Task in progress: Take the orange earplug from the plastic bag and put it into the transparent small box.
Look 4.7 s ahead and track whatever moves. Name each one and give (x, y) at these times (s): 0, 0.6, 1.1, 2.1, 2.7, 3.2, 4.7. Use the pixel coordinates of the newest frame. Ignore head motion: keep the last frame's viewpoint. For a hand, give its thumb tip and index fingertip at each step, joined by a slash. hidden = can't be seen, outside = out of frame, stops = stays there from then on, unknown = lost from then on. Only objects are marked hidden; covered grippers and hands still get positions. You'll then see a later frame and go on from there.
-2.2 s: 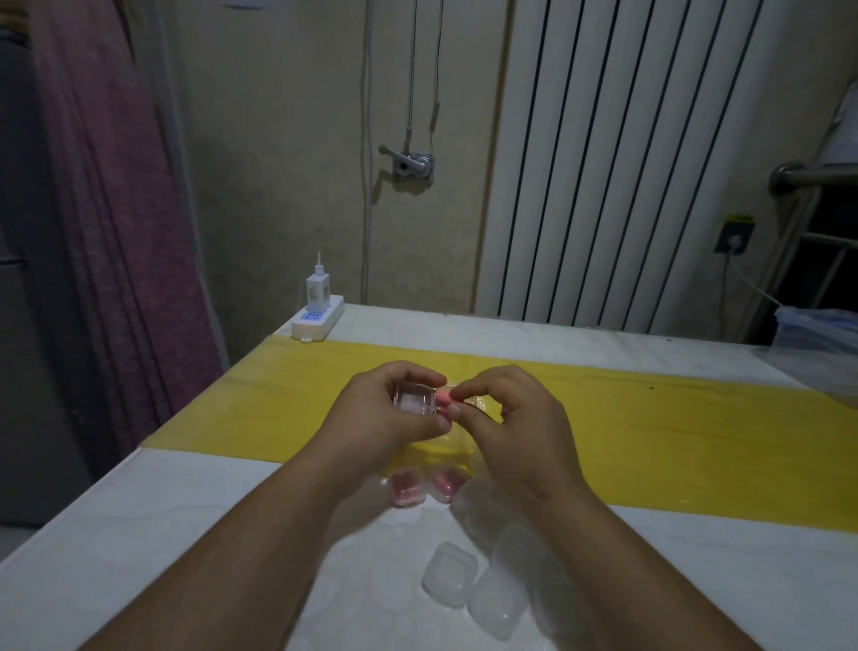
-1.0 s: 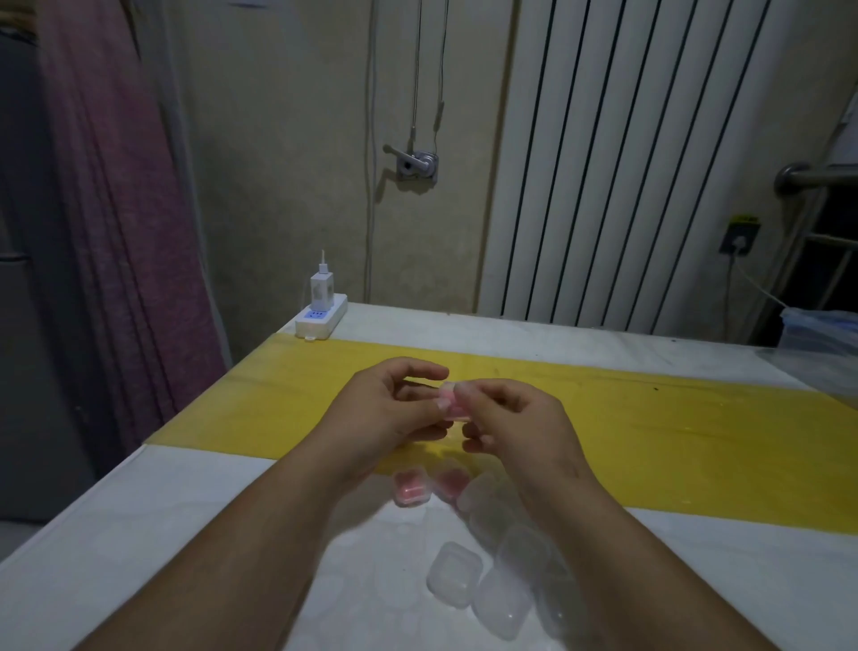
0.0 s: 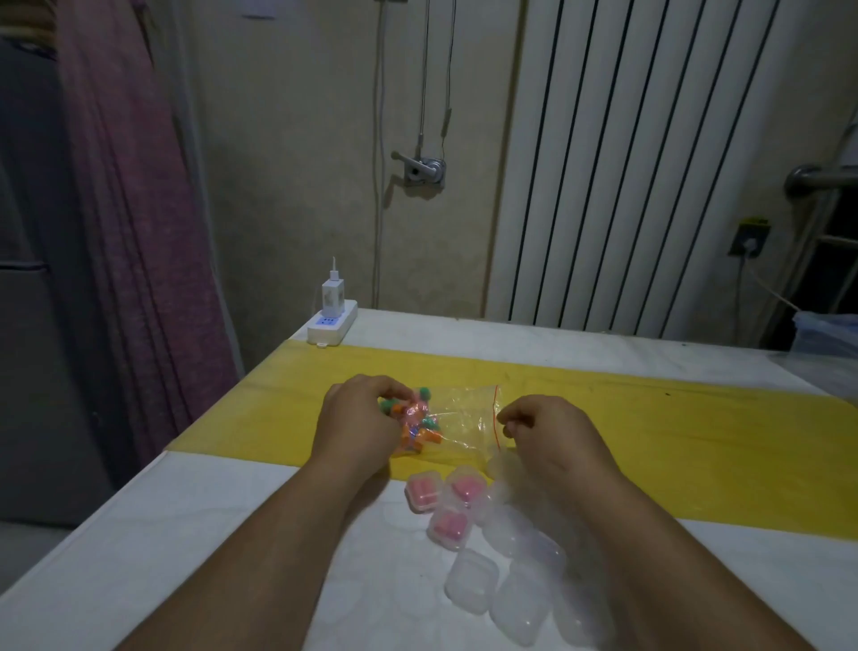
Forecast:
clear zip bag of colorful earplugs: (440, 419) (422, 419) (414, 418) (442, 420) (455, 449) stops
pair of orange earplugs: hidden hidden hidden (498, 421) (474, 420) (479, 417) (491, 430)
small transparent box: (491, 505) (491, 505) (491, 505) (491, 505) (491, 505) (491, 505) (471, 407)
left hand: (394, 423)/(414, 391) (419, 434)/(413, 427) (420, 429)/(417, 421) (409, 426)/(416, 403) (459, 428)/(470, 416) (464, 410)/(468, 405) (467, 418)/(463, 396)
right hand: (513, 421)/(495, 416) (463, 431)/(447, 432) (431, 440)/(423, 432) (490, 424)/(504, 404) (480, 426)/(486, 422) (481, 426)/(492, 394) (490, 409)/(479, 414)

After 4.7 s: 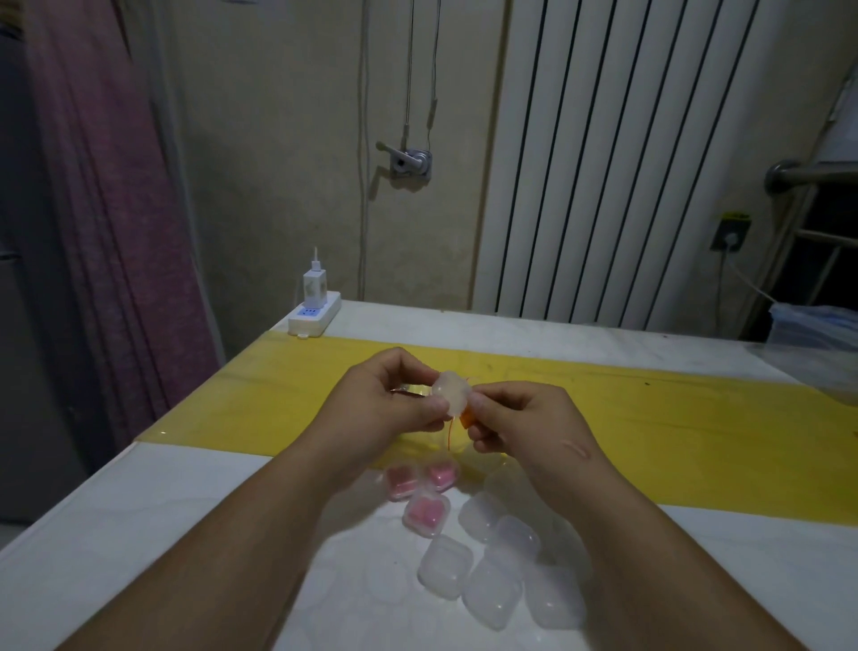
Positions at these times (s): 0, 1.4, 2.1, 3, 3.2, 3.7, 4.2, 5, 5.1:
pair of orange earplugs: (468, 417) hidden (459, 427) (453, 398) (446, 402) (451, 405) (463, 397) (462, 476) (458, 495)
small transparent box: (449, 395) (452, 400) (443, 395) (421, 402) (420, 401) (424, 403) (451, 393) (461, 474) (459, 491)
left hand: (443, 405)/(440, 383) (453, 391)/(457, 381) (450, 409)/(445, 387) (448, 422)/(454, 383) (449, 420)/(451, 379) (451, 423)/(455, 381) (428, 379)/(446, 375) (360, 386)/(389, 363) (349, 394)/(383, 368)
right hand: (467, 397)/(455, 401) (458, 400)/(456, 389) (457, 393)/(449, 420) (462, 395)/(457, 387) (455, 400)/(448, 396) (453, 393)/(473, 379) (465, 388)/(473, 378) (460, 465)/(472, 452) (452, 475)/(466, 472)

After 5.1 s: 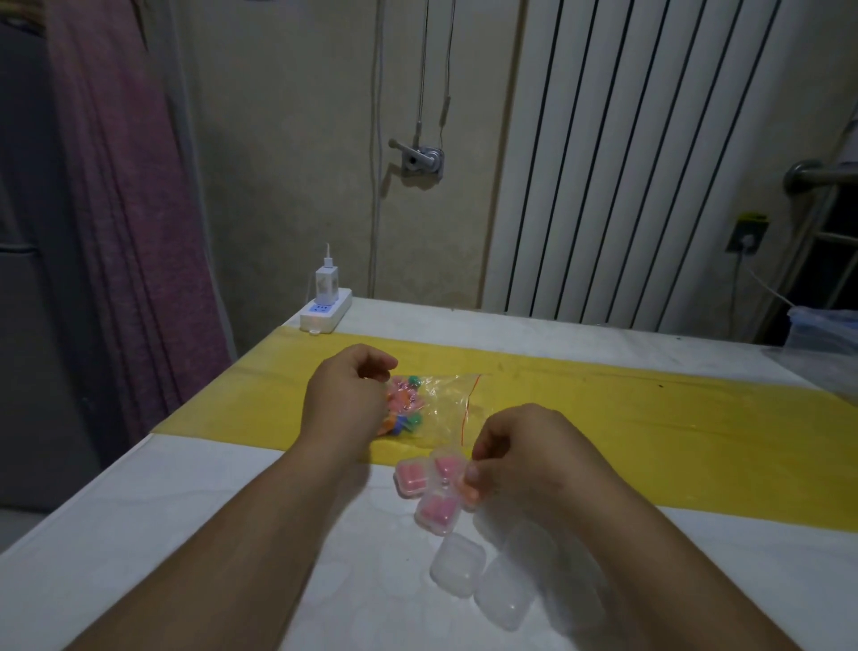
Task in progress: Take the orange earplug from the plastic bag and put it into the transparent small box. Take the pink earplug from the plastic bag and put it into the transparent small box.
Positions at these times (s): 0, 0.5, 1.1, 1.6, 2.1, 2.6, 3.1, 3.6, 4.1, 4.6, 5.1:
clear zip bag of colorful earplugs: (429, 409) (421, 401) (397, 396) (392, 394) (398, 393) (440, 396) (462, 408) stops
pair of pink earplugs: hidden hidden hidden hidden hidden (481, 392) (465, 397) (465, 401) (480, 395) (497, 391) (503, 387)
small transparent box: (496, 517) (496, 517) (496, 517) (496, 517) (496, 517) (496, 517) (496, 517) (496, 517) (496, 517) (496, 518) (452, 393)
left hand: (362, 390)/(396, 364) (378, 405)/(395, 368) (387, 407)/(388, 390) (387, 406)/(387, 393) (383, 407)/(383, 401) (419, 377)/(430, 368) (457, 392)/(459, 396) (457, 390)/(457, 383) (458, 404)/(452, 401) (503, 535)/(513, 483) (444, 376)/(487, 373)
right hand: (464, 473)/(479, 470) (490, 417)/(463, 401) (412, 402)/(423, 406) (411, 409)/(409, 414) (418, 396)/(419, 401) (481, 394)/(496, 380) (475, 398)/(483, 391) (463, 407)/(476, 381) (476, 391)/(481, 393) (491, 376)/(498, 387) (505, 377)/(499, 368)

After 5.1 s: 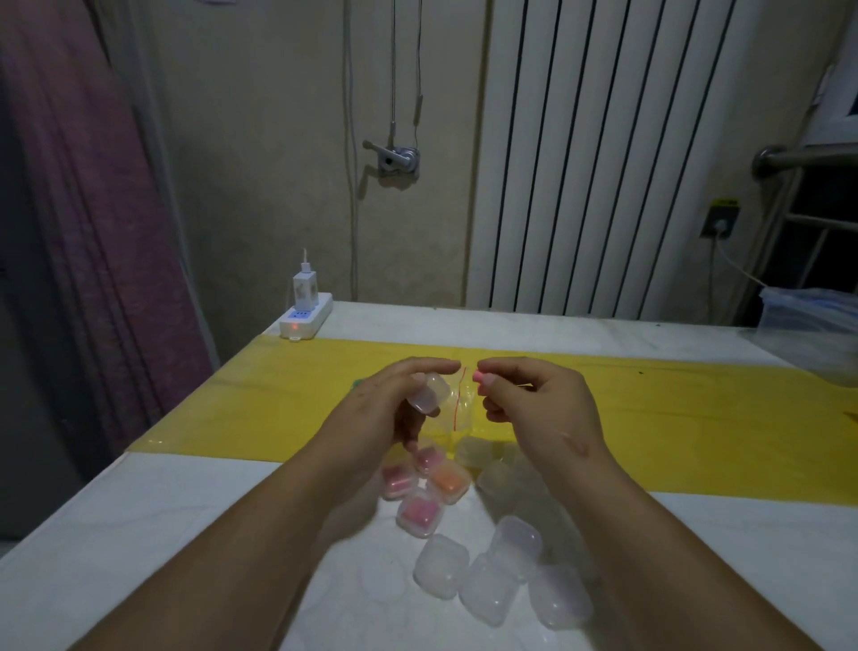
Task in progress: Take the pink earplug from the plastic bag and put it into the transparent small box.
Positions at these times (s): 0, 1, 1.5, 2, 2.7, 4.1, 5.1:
pair of pink earplugs: (480, 383) (456, 420) (452, 420) (457, 421) (453, 426) (456, 392) (448, 400)
small transparent box: (428, 392) (438, 389) (445, 392) (440, 399) (437, 394) (412, 400) (414, 397)
left hand: (420, 376)/(463, 370) (440, 408)/(429, 387) (450, 387)/(446, 361) (443, 404)/(463, 376) (447, 406)/(433, 381) (440, 420)/(439, 382) (440, 423)/(439, 381)
right hand: (482, 373)/(475, 365) (451, 399)/(442, 413) (453, 402)/(445, 423) (451, 397)/(448, 424) (451, 403)/(438, 422) (454, 392)/(456, 389) (446, 384)/(460, 371)

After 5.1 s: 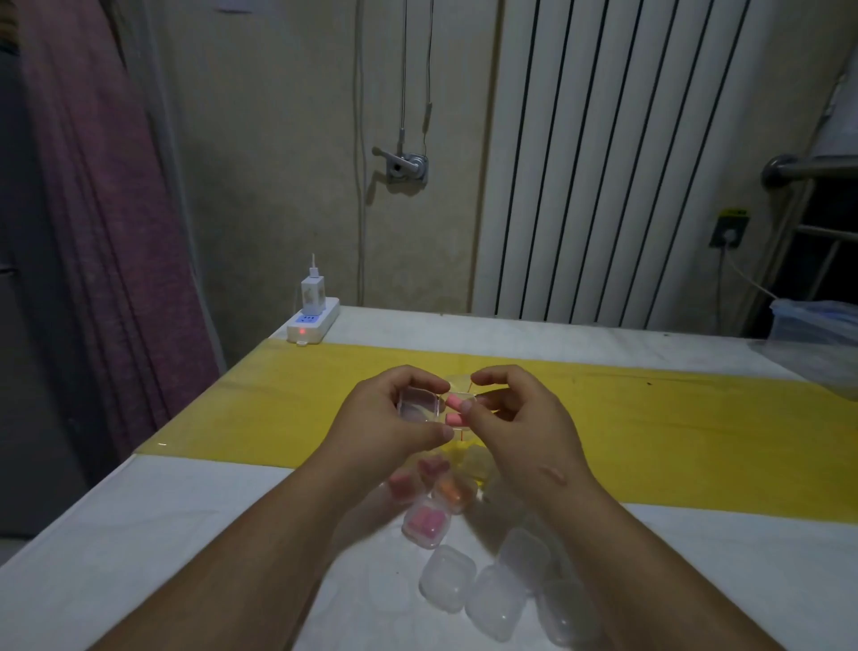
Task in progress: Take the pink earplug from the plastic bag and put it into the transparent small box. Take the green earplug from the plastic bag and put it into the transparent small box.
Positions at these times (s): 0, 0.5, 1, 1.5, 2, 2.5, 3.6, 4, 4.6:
clear zip bag of colorful earplugs: (451, 398) (451, 398) (451, 398) (451, 398) (451, 398) (419, 404) (399, 405) (397, 412) (414, 405)
pair of pink earplugs: (456, 409) (466, 401) (457, 405) (458, 434) (468, 526) stops
small transparent box: (422, 405) (438, 396) (455, 405) (456, 432) (468, 522) stops
left hand: (448, 433)/(448, 390) (411, 377)/(442, 377) (448, 398)/(456, 376) (420, 387)/(435, 373) (366, 385)/(392, 368) (392, 419)/(406, 382) (373, 423)/(398, 400) (383, 419)/(399, 401) (386, 415)/(404, 388)
right hand: (455, 393)/(469, 381) (466, 387)/(474, 384) (463, 392)/(467, 388) (456, 422)/(462, 412) (455, 488)/(447, 479) (473, 414)/(458, 397) (426, 402)/(422, 404) (410, 421)/(403, 423) (466, 388)/(467, 381)

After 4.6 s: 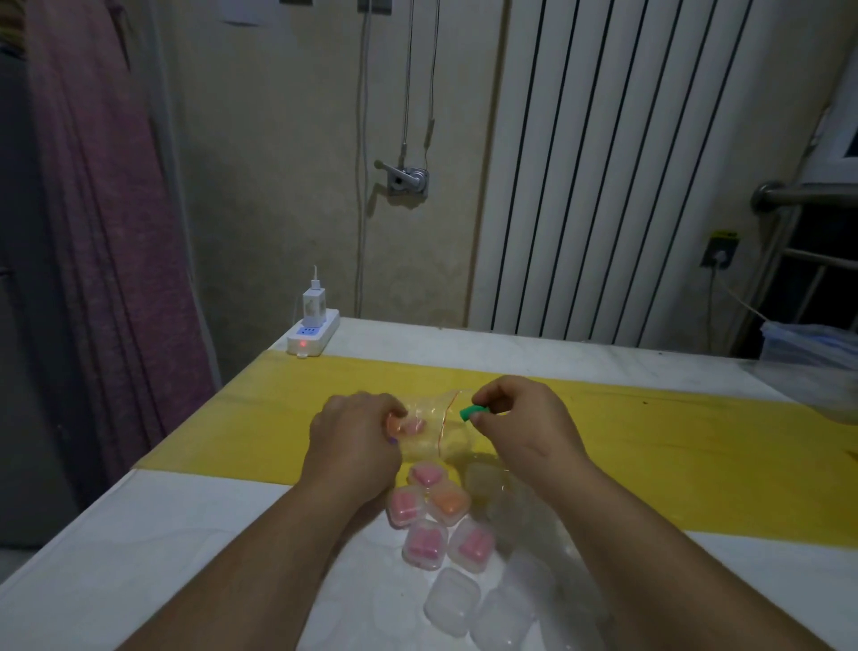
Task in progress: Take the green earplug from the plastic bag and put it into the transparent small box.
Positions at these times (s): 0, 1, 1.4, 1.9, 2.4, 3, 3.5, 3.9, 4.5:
clear zip bag of colorful earplugs: (420, 424) (447, 439) (458, 446) (458, 446) (458, 446) hidden hidden hidden hidden
pair of green earplugs: (473, 412) (465, 436) (476, 428) (502, 418) (488, 440) (479, 446) (471, 451) (474, 453) (479, 451)
small transparent box: (527, 579) (527, 579) (527, 579) (527, 568) (455, 426) (456, 427) (453, 426) (456, 424) (436, 413)
left hand: (389, 432)/(407, 405) (452, 429)/(456, 419) (457, 431)/(456, 431) (545, 570)/(523, 534) (450, 453)/(450, 422) (456, 454)/(460, 397) (446, 449)/(472, 359) (459, 440)/(465, 378) (419, 398)/(446, 368)
right hand: (470, 407)/(472, 400) (458, 452)/(472, 412) (481, 426)/(480, 422) (505, 416)/(508, 412) (499, 433)/(481, 429) (469, 435)/(464, 429) (467, 418)/(458, 440) (465, 415)/(461, 448) (479, 431)/(475, 451)

